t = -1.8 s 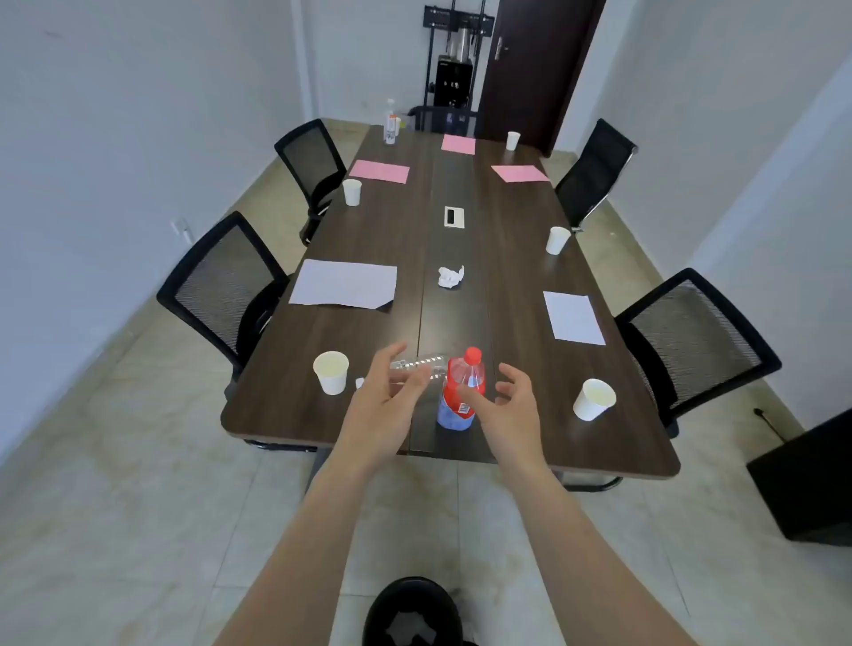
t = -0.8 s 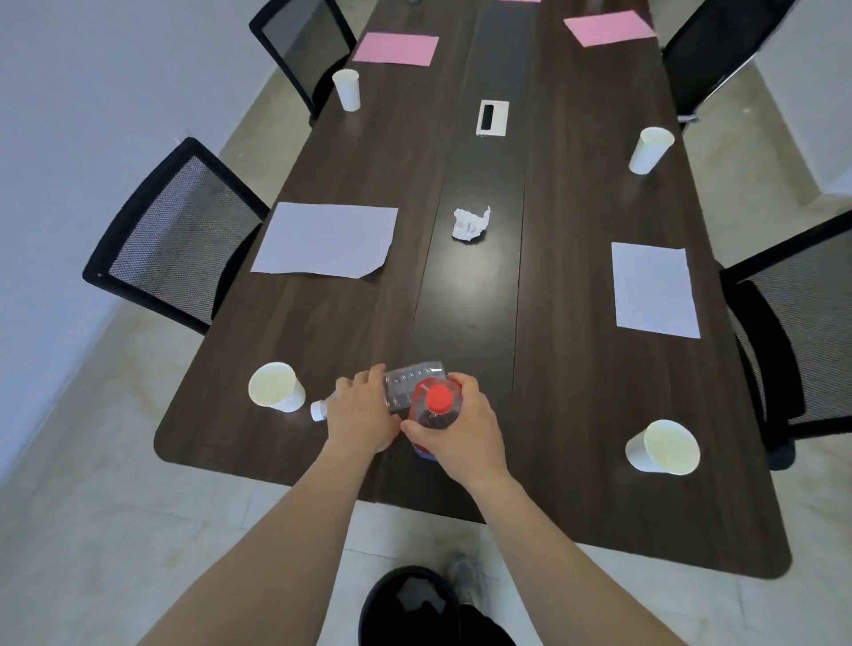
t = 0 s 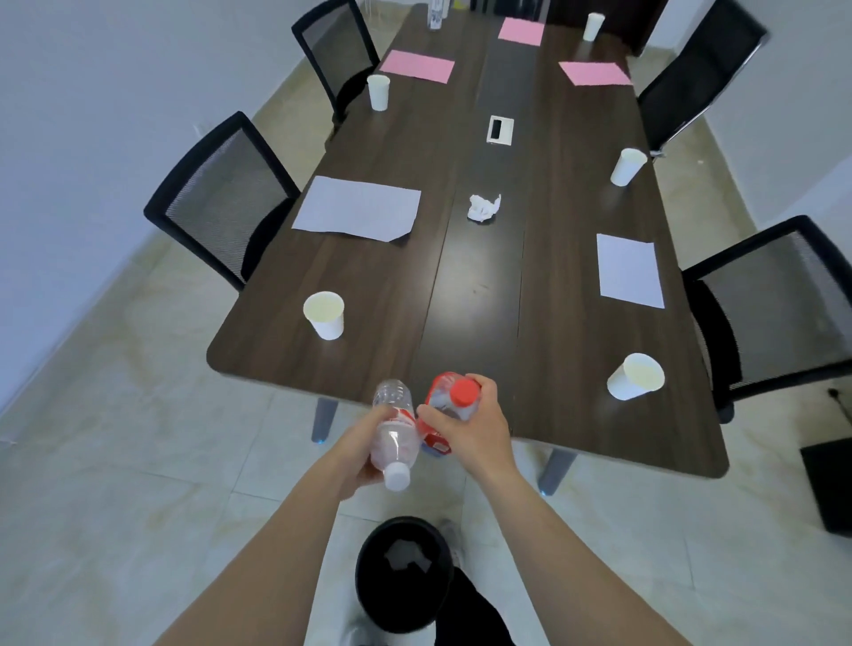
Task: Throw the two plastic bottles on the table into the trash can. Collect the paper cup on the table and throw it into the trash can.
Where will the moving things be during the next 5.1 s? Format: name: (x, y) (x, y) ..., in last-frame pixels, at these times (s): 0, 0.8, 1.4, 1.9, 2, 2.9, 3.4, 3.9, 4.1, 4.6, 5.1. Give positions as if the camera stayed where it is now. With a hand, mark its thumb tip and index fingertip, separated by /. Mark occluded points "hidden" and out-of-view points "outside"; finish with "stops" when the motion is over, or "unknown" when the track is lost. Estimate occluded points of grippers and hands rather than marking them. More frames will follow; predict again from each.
clear plastic bottle with white cap: (395, 433) (369, 555) (413, 626) (397, 587) (393, 581) (392, 554) (396, 560) stops
plastic bottle with red cap and label: (449, 409) (439, 553) (468, 611) (432, 579) (427, 568) (414, 545) (417, 556) stops
left hand: (402, 408)/(409, 429) (365, 528)/(365, 536) (417, 601)/(414, 606) (391, 569)/(393, 574) (389, 566)/(392, 571) (383, 542)/(388, 547) (380, 569)/(382, 576) (396, 584)/(391, 574) (414, 590)/(405, 571) (545, 584)/(525, 546) (727, 594)/(699, 553)
right hand: (414, 413)/(460, 382) (398, 591)/(450, 496) outside/(486, 575) (415, 598)/(444, 567) (410, 587)/(435, 558) (405, 556)/(423, 542) (413, 570)/(431, 554) (426, 586)/(440, 566) (445, 583)/(450, 564) (569, 538)/(556, 507) (712, 537)/(679, 491)

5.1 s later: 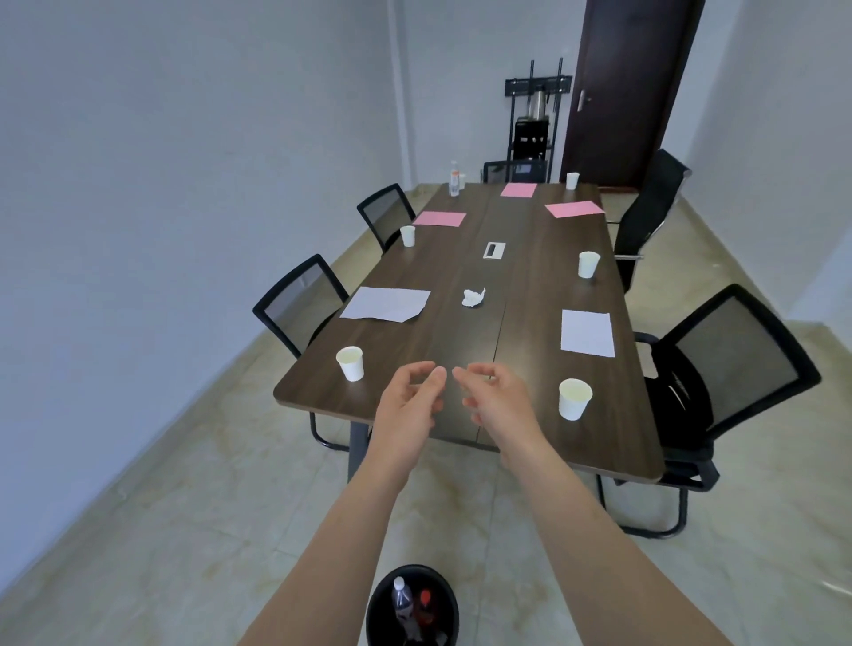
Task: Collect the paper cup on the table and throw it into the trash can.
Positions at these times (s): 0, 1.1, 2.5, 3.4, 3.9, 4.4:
white paper cup: (574, 398) (574, 398) (647, 378) (849, 350) (840, 289) (813, 277)
left hand: (440, 370)/(442, 367) (605, 344)/(599, 356) (668, 355)/(672, 352) outside outside outside/(845, 234)
right hand: (456, 368)/(467, 370) (611, 365)/(623, 371) (679, 355)/(682, 342) outside outside/(847, 242) outside/(828, 234)

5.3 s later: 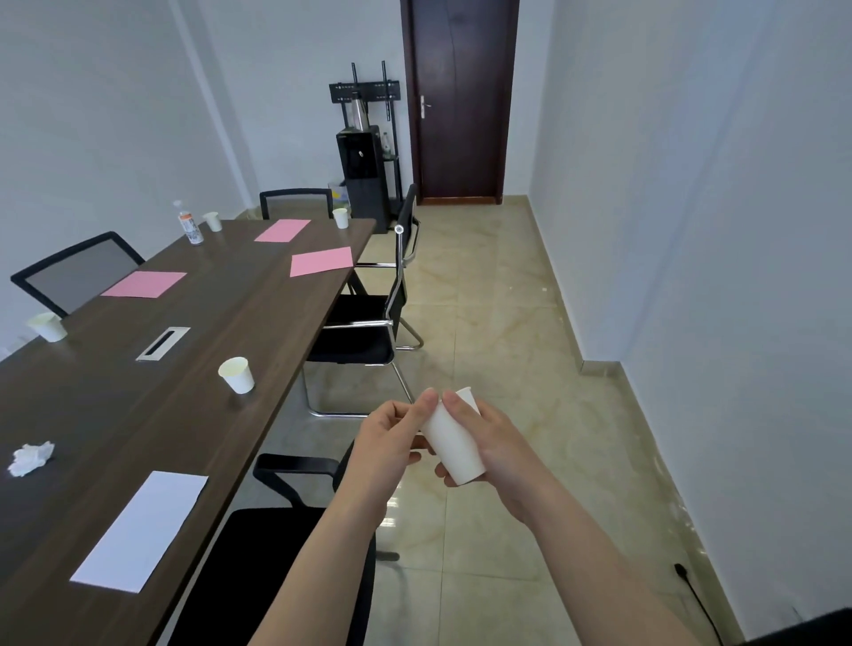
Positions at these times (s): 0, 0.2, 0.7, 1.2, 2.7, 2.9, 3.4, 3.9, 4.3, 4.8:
white paper cup: (454, 437) (457, 404) (401, 325) (371, 306) (298, 276) (291, 282) (306, 274) (343, 229) (371, 214) (412, 205)
white paper cup: (237, 376) (237, 376) (237, 376) (237, 376) (237, 376) (237, 376) (261, 283) (332, 210) hidden hidden
left hand: (433, 390)/(429, 422) (437, 362)/(439, 392) (387, 290)/(409, 306) (357, 281)/(376, 299) (261, 322)/(258, 339) (265, 345)/(267, 365) (264, 278)/(263, 280) (328, 200)/(318, 221) (360, 189)/(357, 212) (405, 183)/(393, 188)
right hand: (439, 392)/(435, 414) (442, 362)/(439, 385) (388, 292)/(384, 325) (355, 275)/(351, 310) (282, 262)/(286, 272) (277, 268)/(280, 278) (291, 262)/(296, 272) (329, 209)/(331, 231) (360, 194)/(361, 221) (407, 182)/(398, 207)

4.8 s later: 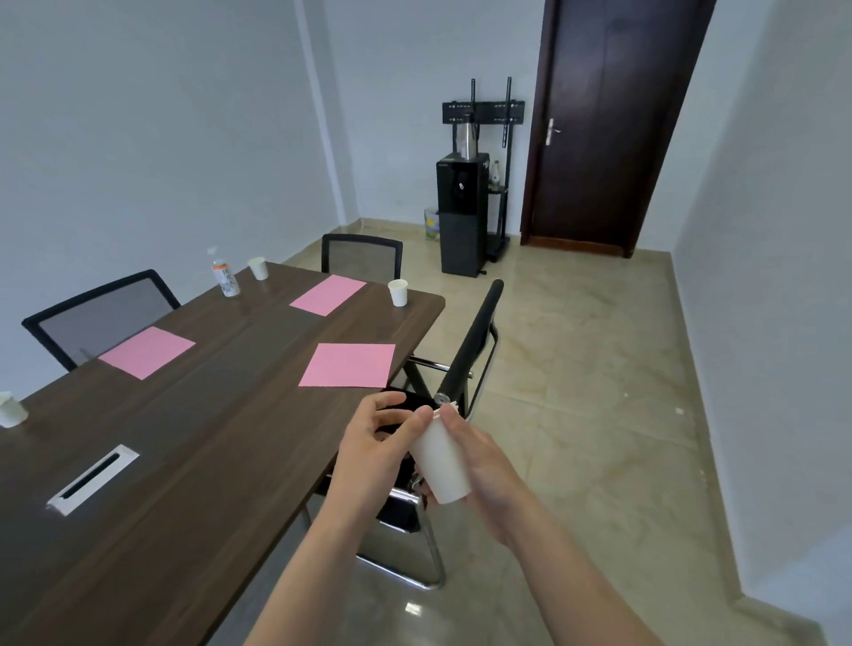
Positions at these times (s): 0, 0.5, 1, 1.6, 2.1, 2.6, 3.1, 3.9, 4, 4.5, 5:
white paper cup: (439, 457) (527, 436) (541, 359) (536, 296) (555, 263) (593, 235) (579, 220) (500, 199) (493, 198) (487, 184) (473, 188)
left hand: (430, 408)/(409, 396) (513, 390)/(495, 375) (531, 323)/(522, 318) (523, 269)/(526, 277) (548, 239)/(544, 246) (586, 208)/(574, 216) (574, 194)/(564, 205) (493, 177)/(479, 188) (487, 176)/(472, 188) (483, 163)/(468, 173) (468, 170)/(452, 179)
right hand: (434, 409)/(414, 435) (529, 385)/(499, 409) (541, 318)/(518, 343) (540, 259)/(517, 288) (559, 226)/(539, 253) (590, 204)/(571, 231) (576, 192)/(560, 219) (493, 181)/(482, 197) (486, 181)/(476, 197) (481, 165)/(469, 185) (465, 175)/(455, 189)

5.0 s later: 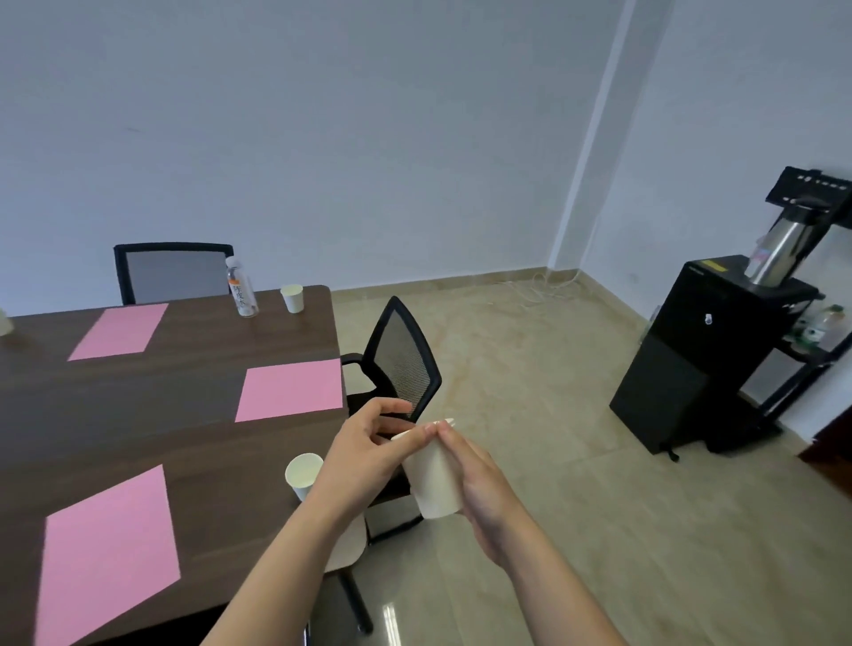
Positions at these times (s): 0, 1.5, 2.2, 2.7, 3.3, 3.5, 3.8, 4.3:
white paper cup: (433, 473) (361, 438) (382, 411) (382, 403) (407, 398) (440, 396) (514, 372) (566, 352)
white paper cup: (305, 476) (322, 446) (392, 374) hidden hidden hidden hidden hidden
left hand: (440, 422)/(416, 403) (328, 443)/(325, 439) (368, 364)/(355, 379) (380, 360)/(363, 370) (403, 358)/(409, 357) (438, 355)/(441, 357) (513, 334)/(502, 332) (578, 319)/(543, 306)
right hand: (436, 425)/(406, 431) (362, 406)/(360, 418) (380, 366)/(373, 388) (385, 358)/(367, 380) (416, 352)/(394, 377) (452, 348)/(426, 376) (524, 327)/(488, 347) (578, 311)/(544, 331)

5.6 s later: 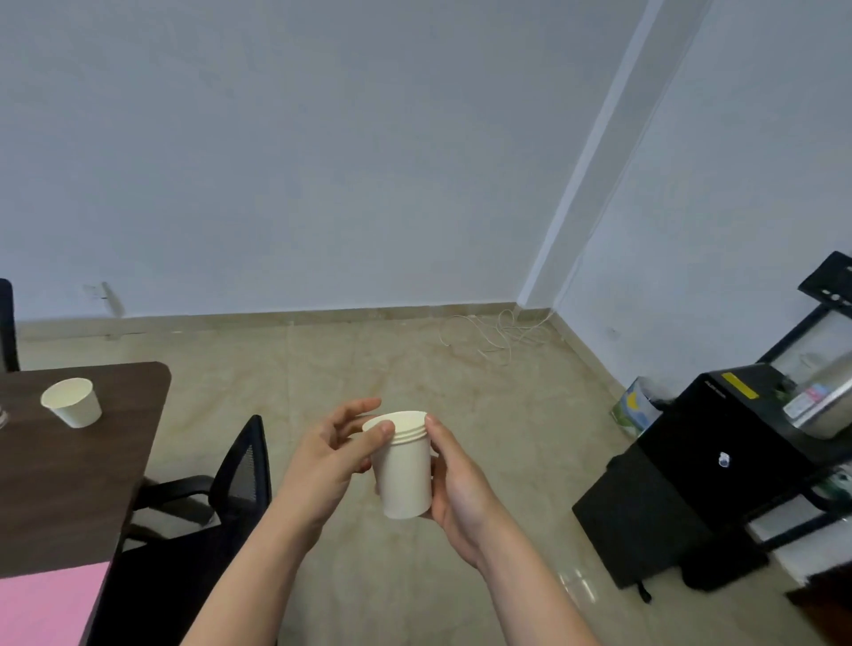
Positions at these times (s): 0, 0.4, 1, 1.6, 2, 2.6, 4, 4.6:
white paper cup: (402, 470) (413, 372) (390, 316) (277, 253) (220, 250) (177, 232) (141, 285) (173, 257)
white paper cup: (73, 402) (73, 402) (73, 402) (73, 402) (73, 402) (73, 402) (68, 315) (138, 231)
left hand: (387, 432)/(384, 406) (405, 333)/(387, 325) (382, 277)/(361, 278) (260, 218)/(247, 222) (200, 217)/(183, 224) (158, 201)/(134, 214) (78, 300)/(75, 301) (146, 217)/(142, 241)
right hand: (422, 414)/(394, 431) (425, 330)/(392, 349) (395, 286)/(365, 304) (282, 229)/(260, 247) (224, 227)/(203, 245) (165, 209)/(154, 234) (121, 268)/(122, 283) (146, 235)/(146, 256)

